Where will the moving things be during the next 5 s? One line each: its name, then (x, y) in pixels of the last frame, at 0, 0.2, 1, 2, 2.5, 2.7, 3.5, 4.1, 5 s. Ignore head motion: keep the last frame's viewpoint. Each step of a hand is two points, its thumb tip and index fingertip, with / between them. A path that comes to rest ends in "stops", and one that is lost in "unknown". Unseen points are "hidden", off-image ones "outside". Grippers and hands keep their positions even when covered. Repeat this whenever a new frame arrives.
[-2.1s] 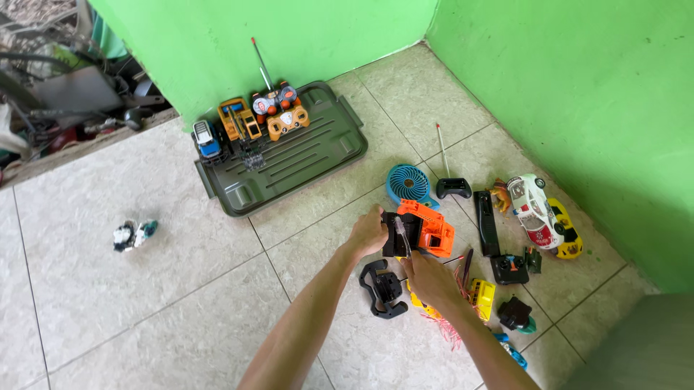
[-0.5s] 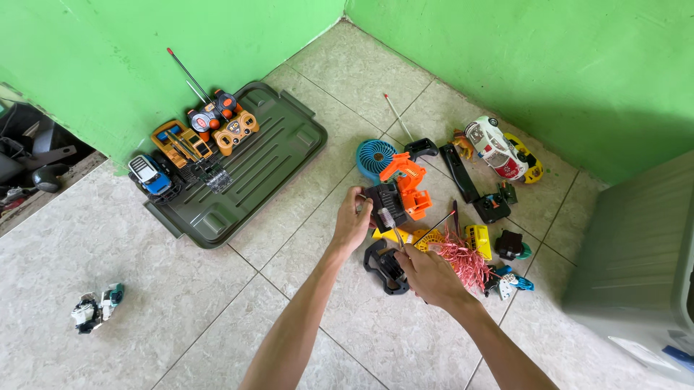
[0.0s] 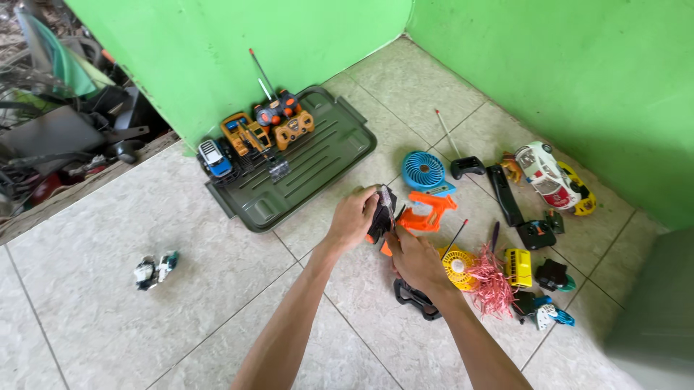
toothbrush: (393, 220) (384, 217) (375, 240) (390, 230) (393, 225) (398, 223) (401, 223) (394, 229) (395, 213)
left hand: (375, 197)/(378, 191) (375, 226)/(372, 205) (373, 229)/(368, 201) (383, 225)/(376, 201) (384, 225)/(377, 207) (384, 225)/(378, 202) (383, 225)/(378, 205) (384, 225)/(377, 205) (384, 216)/(366, 217)
right hand: (388, 235)/(394, 242) (379, 235)/(386, 236) (383, 256)/(391, 250) (397, 244)/(407, 242) (399, 244)/(409, 237) (400, 240)/(408, 236) (402, 241)/(409, 238) (400, 241)/(408, 239) (401, 226)/(408, 221)

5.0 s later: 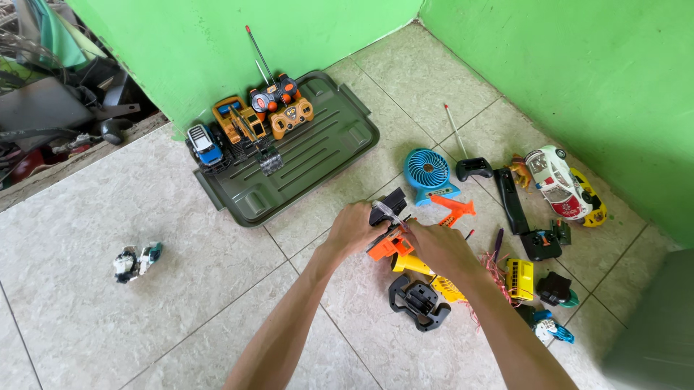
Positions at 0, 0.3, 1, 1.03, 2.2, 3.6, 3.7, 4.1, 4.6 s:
orange and black toy excavator: (394, 227) (395, 225) (399, 232) (398, 231) (404, 225) (398, 226) (399, 225) (398, 217) (379, 215)
toothbrush: (400, 222) (402, 221) (408, 226) (407, 224) (423, 214) (416, 217) (418, 214) (413, 205) (413, 204)
left hand: (388, 225)/(369, 224) (387, 224)/(376, 214) (389, 230)/(387, 209) (389, 228)/(386, 209) (393, 227)/(389, 207) (383, 239)/(382, 206) (384, 236)/(381, 202) (388, 226)/(381, 199) (380, 219)/(369, 189)
right hand: (406, 237)/(413, 232) (410, 233)/(415, 225) (421, 234)/(426, 229) (421, 234)/(427, 229) (432, 226)/(437, 220) (429, 227)/(435, 222) (426, 229)/(432, 223) (422, 223)/(431, 221) (419, 223)/(422, 214)

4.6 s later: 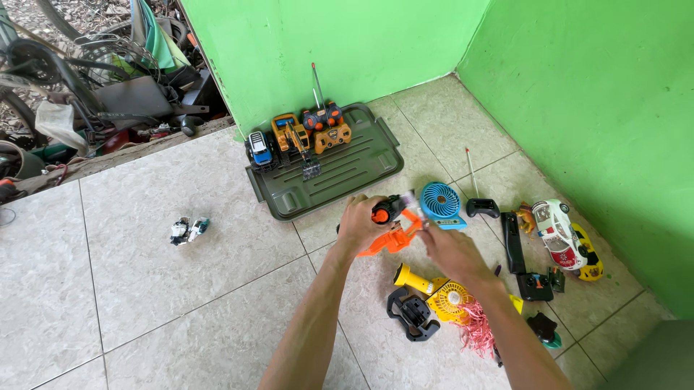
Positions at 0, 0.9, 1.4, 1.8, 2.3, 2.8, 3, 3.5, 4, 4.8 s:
orange and black toy excavator: (390, 224) (341, 207) (354, 204) (328, 201) (312, 190) (306, 189) (306, 190) (302, 191) (307, 198) (330, 207)
toothbrush: (420, 220) (399, 231) (406, 230) (389, 236) (374, 218) (366, 222) (366, 223) (360, 226) (358, 239) (379, 236)
left hand: (390, 228)/(386, 202) (364, 220)/(365, 211) (375, 220)/(376, 213) (346, 212)/(350, 196) (333, 211)/(336, 199) (327, 207)/(332, 191) (324, 210)/(332, 190) (320, 210)/(329, 191) (327, 217)/(331, 198) (345, 227)/(357, 207)
right hand: (422, 235)/(426, 230) (392, 237)/(398, 257) (399, 232)/(407, 250) (391, 245)/(399, 262) (369, 222)/(380, 239) (361, 230)/(371, 249) (362, 231)/(372, 249) (357, 235)/(369, 256) (351, 246)/(362, 267) (372, 243)/(378, 263)

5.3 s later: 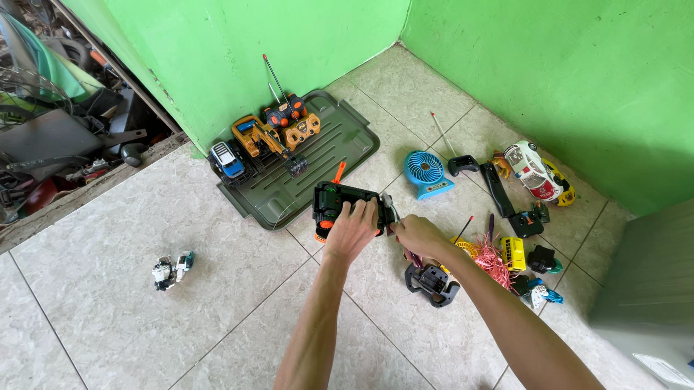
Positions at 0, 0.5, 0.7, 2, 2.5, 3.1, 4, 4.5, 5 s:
orange and black toy excavator: (342, 207) (339, 209) (336, 207) (347, 171) (377, 165) (382, 172) (404, 184) (415, 197) (442, 213)
toothbrush: (398, 220) (393, 226) (391, 236) (409, 194) (440, 197) (448, 208) (467, 208) (478, 222) (493, 229)
left hand: (361, 222)/(371, 197) (360, 223)/(365, 199) (355, 222)/(361, 198) (367, 192)/(374, 169) (398, 187)/(407, 165) (400, 191)/(409, 169) (423, 203)/(434, 180) (431, 208)/(442, 185) (457, 226)/(465, 205)
right hand: (394, 228)/(404, 246) (391, 235)/(403, 256) (389, 243)/(402, 262) (405, 205)/(419, 226) (434, 203)/(444, 224) (444, 217)/(453, 237) (465, 216)/(474, 232) (484, 234)/(485, 234) (501, 243)/(502, 239)

